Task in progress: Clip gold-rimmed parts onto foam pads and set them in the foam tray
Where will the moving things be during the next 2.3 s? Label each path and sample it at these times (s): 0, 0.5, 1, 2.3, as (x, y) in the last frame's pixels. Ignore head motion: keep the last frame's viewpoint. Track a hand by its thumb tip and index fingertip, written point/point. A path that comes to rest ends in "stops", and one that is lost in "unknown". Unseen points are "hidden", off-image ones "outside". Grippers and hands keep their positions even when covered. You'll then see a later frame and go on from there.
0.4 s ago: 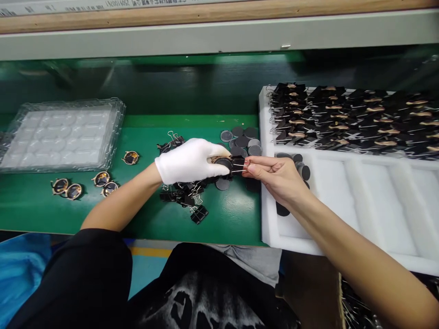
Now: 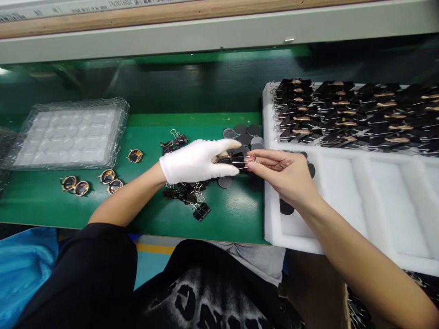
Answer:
gold-rimmed round part: (223, 159) (217, 143) (202, 140) (220, 142)
black round foam pad: (220, 154) (216, 145) hidden (221, 141)
black binder clip: (237, 160) (213, 129) (197, 133) (209, 135)
black binder clip: hidden (234, 168) (246, 175) (239, 155)
left hand: (235, 171)/(240, 150) (227, 128)/(223, 108) (225, 107)/(223, 122) (231, 114)/(226, 132)
right hand: (245, 164)/(246, 154) (233, 173)/(231, 172) (249, 171)/(241, 154) (245, 163)/(246, 154)

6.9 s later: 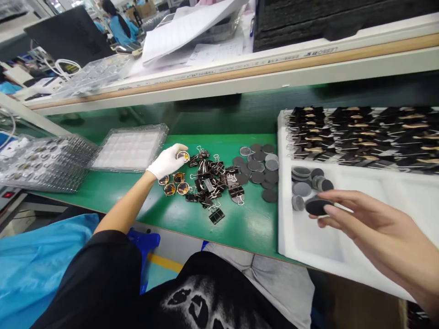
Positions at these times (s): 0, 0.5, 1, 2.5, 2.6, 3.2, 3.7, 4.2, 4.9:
gold-rimmed round part: (183, 156) (248, 157) (252, 163) (247, 168) (244, 171) (246, 163) (240, 172) (241, 171) (262, 175)
black round foam pad: (319, 207) (261, 167) (257, 163) (247, 170) (244, 170) (246, 162) (239, 173) (240, 172) (262, 176)
black binder clip: hidden hidden hidden (265, 161) (268, 162) (257, 171) (248, 178) (249, 174) (278, 178)
left hand: (184, 158)/(187, 150) (252, 159)/(260, 149) (259, 150)/(265, 153) (254, 176)/(262, 174) (249, 175)/(258, 168) (247, 165)/(254, 159) (241, 179)/(255, 161) (244, 182)/(256, 165) (222, 173)/(216, 173)
right hand: (315, 203)/(310, 195) (263, 166)/(266, 161) (266, 176)/(256, 172) (269, 166)/(268, 158) (272, 164)/(268, 157) (264, 171)/(262, 168) (253, 176)/(255, 176) (253, 176)/(255, 173) (266, 180)/(258, 173)

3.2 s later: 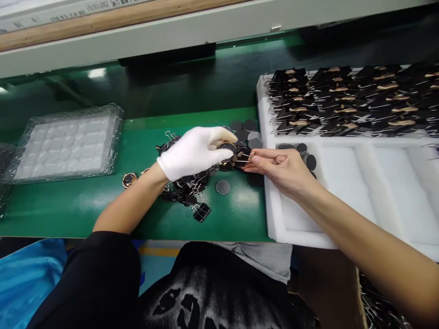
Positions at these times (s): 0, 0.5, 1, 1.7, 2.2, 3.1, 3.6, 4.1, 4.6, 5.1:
gold-rimmed round part: (227, 151) (219, 163) (220, 161) (268, 170) (240, 205) (247, 198) (245, 190) (246, 204) (244, 198) (282, 170)
black round foam pad: (227, 149) (221, 163) (222, 162) (249, 166) (225, 199) (231, 192) (233, 185) (228, 195) (226, 191) (253, 164)
black binder clip: (240, 158) (230, 168) (229, 164) (293, 173) (261, 199) hidden hidden (269, 204) (265, 196) (319, 172)
black binder clip: hidden hidden hidden (210, 172) (215, 159) (214, 156) (197, 144) (234, 149) (219, 121) (252, 146)
left hand: (229, 154)/(236, 144) (224, 171)/(238, 146) (227, 173)/(239, 150) (200, 166)/(193, 167) (198, 161)/(195, 156) (205, 139)/(201, 145) (184, 127)/(183, 138) (210, 129)/(211, 138) (197, 119)/(195, 117) (230, 127)/(221, 144)
right hand: (249, 158)/(245, 153) (238, 166)/(238, 164) (237, 166)/(239, 160) (256, 173)/(243, 161) (232, 206)/(224, 198) (237, 196)/(229, 188) (237, 192)/(231, 182) (229, 200)/(225, 191) (230, 202)/(220, 190) (255, 176)/(248, 156)

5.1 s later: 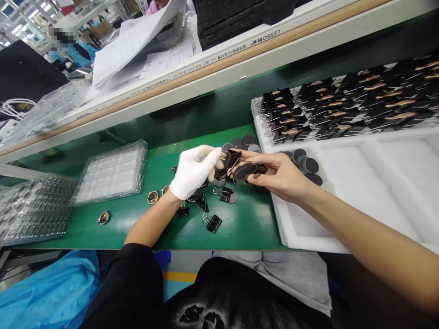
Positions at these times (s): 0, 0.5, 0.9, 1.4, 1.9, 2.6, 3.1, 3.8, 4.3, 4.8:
gold-rimmed round part: (243, 171) (247, 168) (260, 155) (256, 163) (257, 170) (312, 170) outside outside stops
black round foam pad: (244, 172) (249, 169) (262, 157) (259, 165) hidden hidden hidden hidden hidden hidden
black binder clip: (259, 169) (259, 166) (275, 155) (266, 165) (270, 172) (348, 172) outside outside hidden hidden
black binder clip: (232, 158) (238, 166) (235, 157) (245, 168) (245, 167) (292, 174) outside outside stops
gold-rimmed round part: hidden hidden hidden hidden hidden hidden hidden (175, 201) (166, 202) (175, 180)
black round foam pad: hidden hidden hidden hidden hidden hidden (314, 177) (314, 177) (297, 180) (278, 184)
left hand: (221, 146)/(220, 159) (235, 175)/(230, 163) (233, 167)/(228, 155) (240, 171)/(238, 168) (238, 153)/(243, 174) (244, 193)/(247, 180) (234, 178)/(237, 176) (202, 174)/(203, 166) (170, 212)/(170, 192) (185, 188)/(179, 173)
right hand: (245, 180)/(240, 166) (247, 175)/(243, 162) (258, 164)/(257, 152) (255, 174)/(256, 161) (257, 173)/(255, 170) (302, 180)/(295, 170) outside (340, 191)/(327, 183) unknown

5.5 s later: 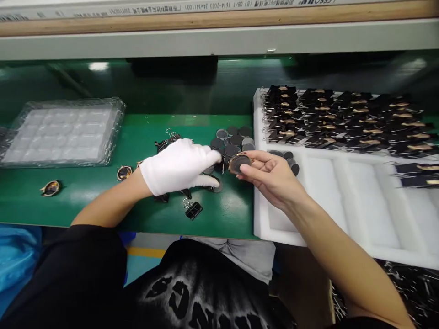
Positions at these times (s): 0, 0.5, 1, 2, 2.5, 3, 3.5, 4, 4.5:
gold-rimmed round part: (239, 164) (235, 180) (241, 183) (258, 158) (254, 160) (271, 154) (268, 168) (268, 176) (262, 188)
black round foam pad: (240, 165) (236, 181) (241, 183) (259, 156) (256, 158) (267, 151) (261, 165) (263, 173) (260, 189)
black binder clip: (221, 163) (223, 165) (234, 166) (240, 162) (240, 163) (271, 170) (270, 186) (275, 187) (279, 188)
black binder clip: hidden hidden hidden hidden hidden (223, 163) (248, 154) (243, 162) (249, 193)
left hand: (218, 186)/(212, 163) (221, 161)/(203, 171) (235, 177)/(207, 178) (236, 165)/(230, 169) (234, 166)/(233, 161) (219, 166)/(210, 159) (232, 160)/(221, 172) (229, 170)/(206, 174) (240, 203)/(216, 200)
right hand: (239, 167)/(239, 155) (236, 185)/(234, 173) (238, 187)/(236, 176) (253, 158)/(256, 150) (251, 161)/(256, 152) (264, 148)/(257, 152) (257, 165)/(246, 163) (254, 175)/(248, 171) (257, 197)/(252, 194)

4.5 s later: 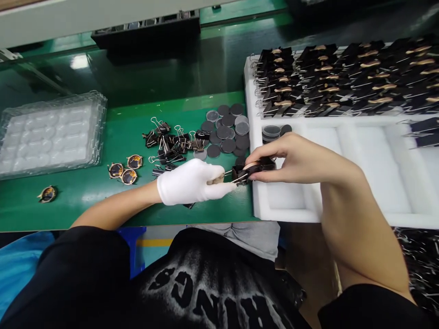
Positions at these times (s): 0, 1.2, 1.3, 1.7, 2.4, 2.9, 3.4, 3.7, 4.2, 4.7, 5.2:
gold-rimmed round part: (252, 167) outside outside outside hidden hidden hidden hidden hidden hidden hidden
black binder clip: (268, 164) outside outside outside hidden hidden hidden hidden hidden hidden hidden
black binder clip: (239, 175) outside outside outside outside outside outside outside outside hidden hidden
gold-rimmed round part: (129, 176) (129, 176) (129, 176) (129, 176) (127, 179) (134, 177) (128, 183) (168, 158) (223, 142) (232, 151) (240, 139)
black round foam pad: hidden hidden hidden (213, 171) (212, 176) (216, 162) (223, 160) (215, 161) (234, 141) (236, 150) (242, 139)
left hand: (234, 187)/(210, 187) (214, 167)/(211, 162) unknown
right hand: (250, 179)/(245, 176) outside outside (358, 160)/(346, 155) (215, 181)/(211, 174) (219, 153)/(209, 159) (225, 154)/(216, 152) (219, 170)/(210, 155) (235, 156)/(222, 151) (231, 153)/(229, 139) (241, 136)/(237, 132)

